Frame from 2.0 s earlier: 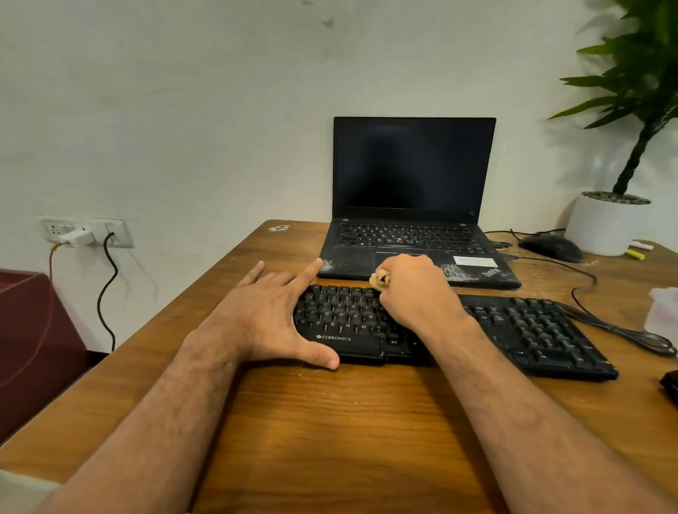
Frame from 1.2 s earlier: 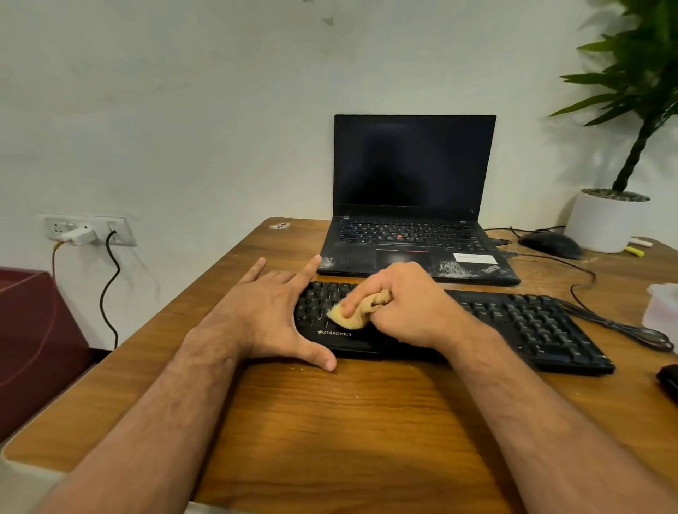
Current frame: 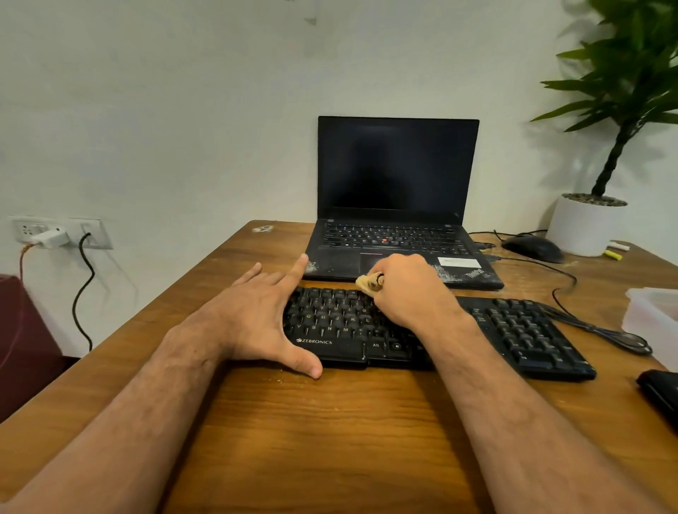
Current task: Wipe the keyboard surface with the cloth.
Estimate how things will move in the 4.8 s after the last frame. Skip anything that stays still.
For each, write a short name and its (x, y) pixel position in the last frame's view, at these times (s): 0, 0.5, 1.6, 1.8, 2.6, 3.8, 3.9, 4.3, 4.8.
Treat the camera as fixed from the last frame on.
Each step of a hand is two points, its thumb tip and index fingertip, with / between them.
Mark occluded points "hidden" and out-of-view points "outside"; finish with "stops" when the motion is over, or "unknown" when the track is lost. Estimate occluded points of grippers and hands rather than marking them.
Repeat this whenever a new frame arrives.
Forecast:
yellow-beige cloth: (370, 283) (405, 279) (356, 306) (320, 310) (309, 326) (405, 279) (406, 285) (369, 289) (337, 322)
right hand: (385, 289)/(368, 279) (400, 277)/(403, 278) (376, 308)/(342, 307) (345, 321)/(299, 303) (341, 333)/(288, 322) (413, 284)/(403, 285) (412, 289)/(403, 289) (384, 293)/(356, 286) (365, 323)/(318, 323)

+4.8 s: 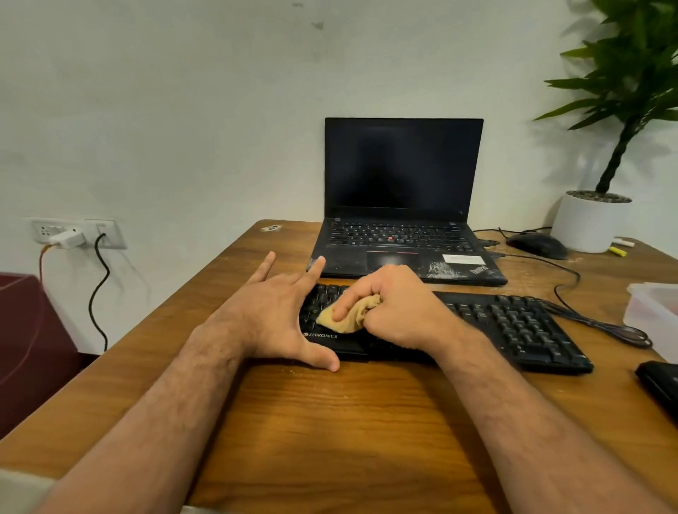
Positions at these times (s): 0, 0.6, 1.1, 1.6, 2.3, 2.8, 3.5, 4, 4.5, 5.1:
yellow-beige cloth: (346, 315) (354, 318) (374, 329) (367, 303) (431, 274) (414, 286) (398, 335) (415, 311) (397, 317) (436, 306)
left hand: (340, 364)/(324, 252) (346, 362)/(328, 253) (356, 362)/(345, 251) (362, 364)/(350, 250) (379, 360)/(361, 252) (378, 357)/(356, 253) (374, 363)/(355, 254) (373, 362)/(354, 256) (372, 360)/(354, 255) (386, 357)/(367, 256)
right hand: (373, 316)/(328, 316) (379, 323)/(334, 326) (396, 336)/(351, 332) (386, 304)/(346, 288) (441, 280)/(424, 268) (428, 295)/(402, 273) (419, 331)/(387, 341) (435, 312)/(400, 316) (421, 324)/(376, 322) (455, 303)/(420, 301)

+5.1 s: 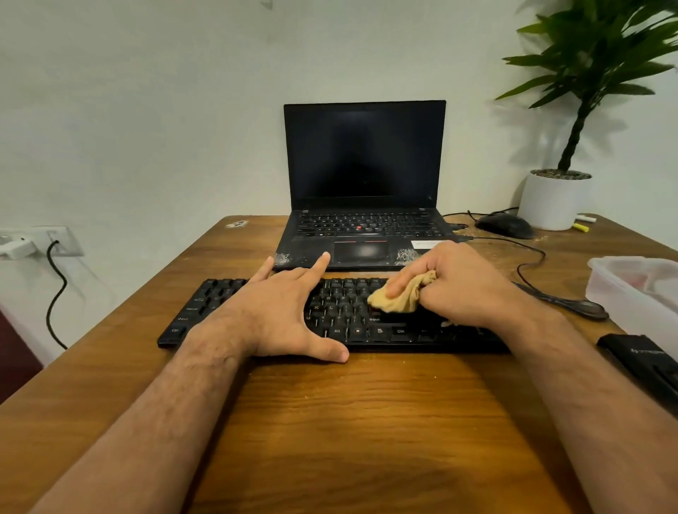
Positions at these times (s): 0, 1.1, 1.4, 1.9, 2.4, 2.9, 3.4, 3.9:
yellow-beige cloth: (399, 295) (395, 281) (405, 278) (393, 275) (416, 268) (403, 278) (397, 281) (425, 274)
left hand: (349, 351)/(329, 248) (381, 359)/(365, 242) (381, 358)/(358, 251) (380, 356)/(355, 257) (377, 355)/(344, 250) (384, 352)/(355, 244) (390, 353)/(364, 249) (389, 355)/(368, 256)
right hand: (418, 290)/(382, 291) (412, 288)/(377, 282) (413, 285)/(386, 275) (403, 281)/(377, 272) (425, 270)/(398, 263) (418, 280)/(386, 276) (406, 281)/(382, 279) (436, 279)/(410, 272)

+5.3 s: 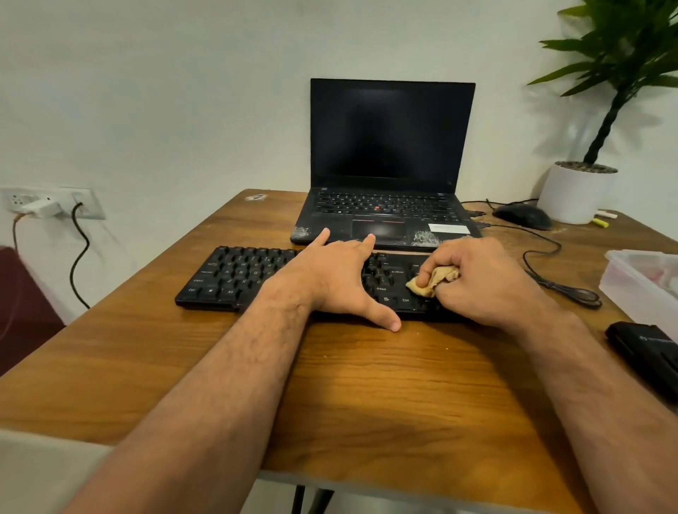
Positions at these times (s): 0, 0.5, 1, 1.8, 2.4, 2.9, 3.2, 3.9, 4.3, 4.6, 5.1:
yellow-beige cloth: (432, 280) (437, 264) (443, 275) (417, 270) (455, 261) (454, 289) (460, 289) (469, 247) (471, 245) (469, 253) (510, 251)
left hand: (401, 322)/(375, 234) (400, 322)/(375, 233) (400, 322)/(375, 233) (407, 320)/(381, 230) (403, 322)/(381, 230) (402, 320)/(378, 233) (411, 324)/(393, 229) (442, 323)/(426, 233) (447, 327)/(425, 235) stops
right hand: (440, 289)/(416, 287) (450, 269)/(424, 261) (454, 279)/(426, 271) (427, 272)/(396, 255) (462, 264)/(436, 256) (474, 295)/(436, 295) (476, 288)/(442, 290) (479, 249)/(461, 240) (479, 249)/(466, 242) (477, 256)/(457, 245) (514, 250)/(502, 240)

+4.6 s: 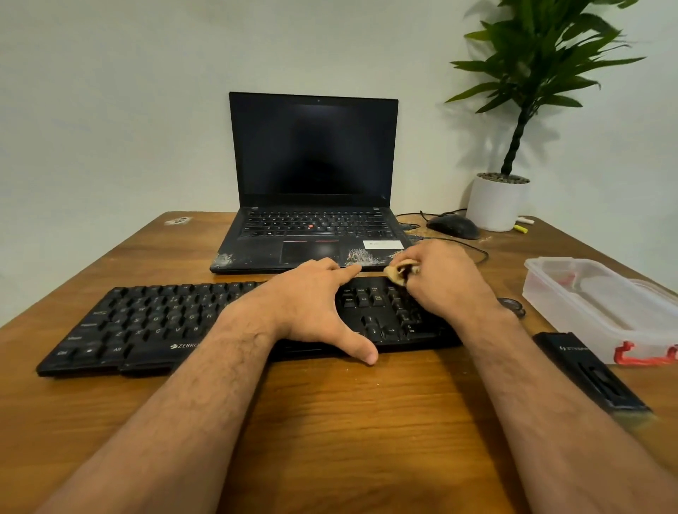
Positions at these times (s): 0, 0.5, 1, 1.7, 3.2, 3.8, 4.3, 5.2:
yellow-beige cloth: (399, 271) (439, 266) (398, 286) (419, 283) (416, 318) (439, 310) (417, 309) (407, 294)
right hand: (407, 274)/(388, 264) (443, 265)/(431, 255) (411, 287)/(385, 272) (429, 291)/(401, 272) (421, 320)/(392, 329) (446, 297)/(429, 299) (410, 315)/(391, 310) (399, 291)/(389, 286)

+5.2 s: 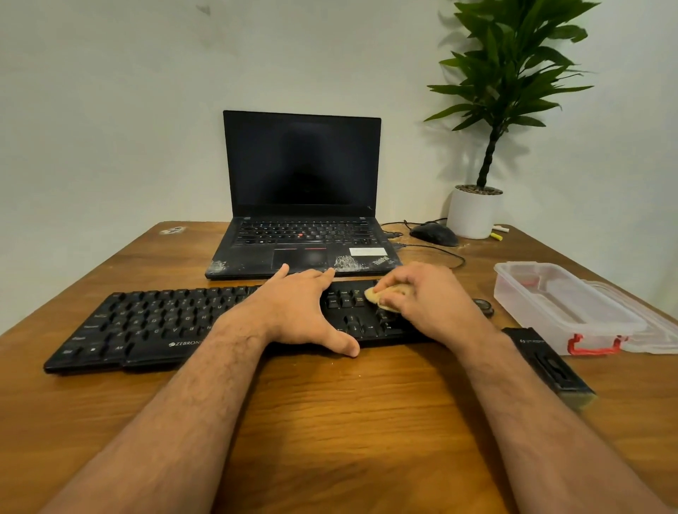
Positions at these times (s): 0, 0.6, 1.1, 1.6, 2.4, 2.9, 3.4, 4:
yellow-beige cloth: (387, 296) (369, 305) (357, 281) (403, 269) (390, 318) (349, 305) (346, 288) (375, 292)
left hand: (360, 347)/(335, 268) (354, 354)/(333, 264) (355, 355)/(335, 262) (359, 355)/(339, 264) (359, 356)/(339, 267) (359, 355)/(339, 268) (362, 359)/(338, 250) (363, 355)/(339, 253)
right hand: (380, 293)/(371, 289) (374, 306)/(352, 310) (367, 279)/(351, 272) (409, 268)/(400, 258) (403, 321)/(382, 330) (355, 299)/(329, 297) (357, 284)/(337, 277) (386, 284)/(360, 275)

